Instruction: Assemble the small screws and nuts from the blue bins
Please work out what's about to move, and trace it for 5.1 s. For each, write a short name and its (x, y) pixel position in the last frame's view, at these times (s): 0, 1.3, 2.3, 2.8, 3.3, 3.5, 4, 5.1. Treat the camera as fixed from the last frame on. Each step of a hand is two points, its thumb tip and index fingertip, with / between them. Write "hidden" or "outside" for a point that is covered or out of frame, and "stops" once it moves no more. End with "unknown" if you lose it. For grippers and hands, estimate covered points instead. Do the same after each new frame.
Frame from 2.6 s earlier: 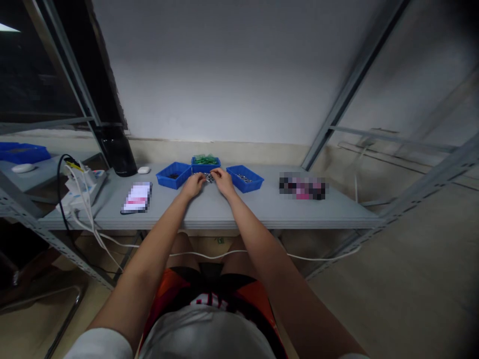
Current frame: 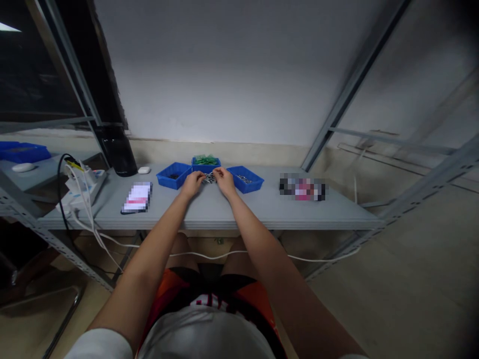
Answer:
right hand: (214, 171)/(212, 172) (213, 171)/(212, 172) (219, 167)/(215, 168) (214, 178)/(212, 170) (212, 183)/(209, 177) (207, 184)/(203, 182) (210, 177)/(207, 179) (210, 174)/(207, 175)

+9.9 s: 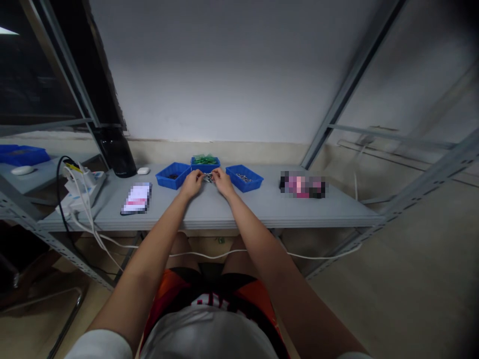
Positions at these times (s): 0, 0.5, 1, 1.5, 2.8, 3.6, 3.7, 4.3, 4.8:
right hand: (212, 173)/(210, 174) (209, 176)/(208, 177) (212, 171)/(210, 172) (213, 172)/(211, 171) (208, 179)/(206, 180) (207, 181)/(205, 182) (210, 175)/(208, 177) (211, 171)/(208, 174) (213, 171)/(217, 163)

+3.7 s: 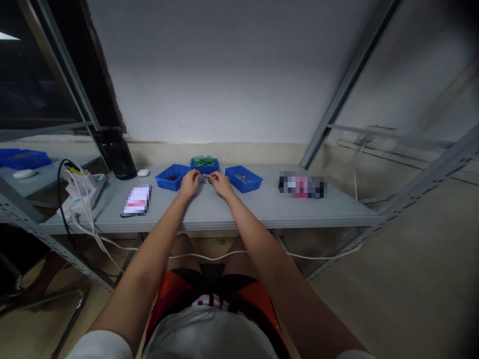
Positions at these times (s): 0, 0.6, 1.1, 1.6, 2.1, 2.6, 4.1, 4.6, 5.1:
right hand: (210, 177)/(208, 178) (210, 172)/(208, 175) (212, 172)/(217, 164) (207, 183)/(204, 180) (208, 184)/(204, 182) (208, 179)/(207, 176) (210, 175)/(207, 176) (210, 176)/(207, 177) (207, 180)/(204, 182)

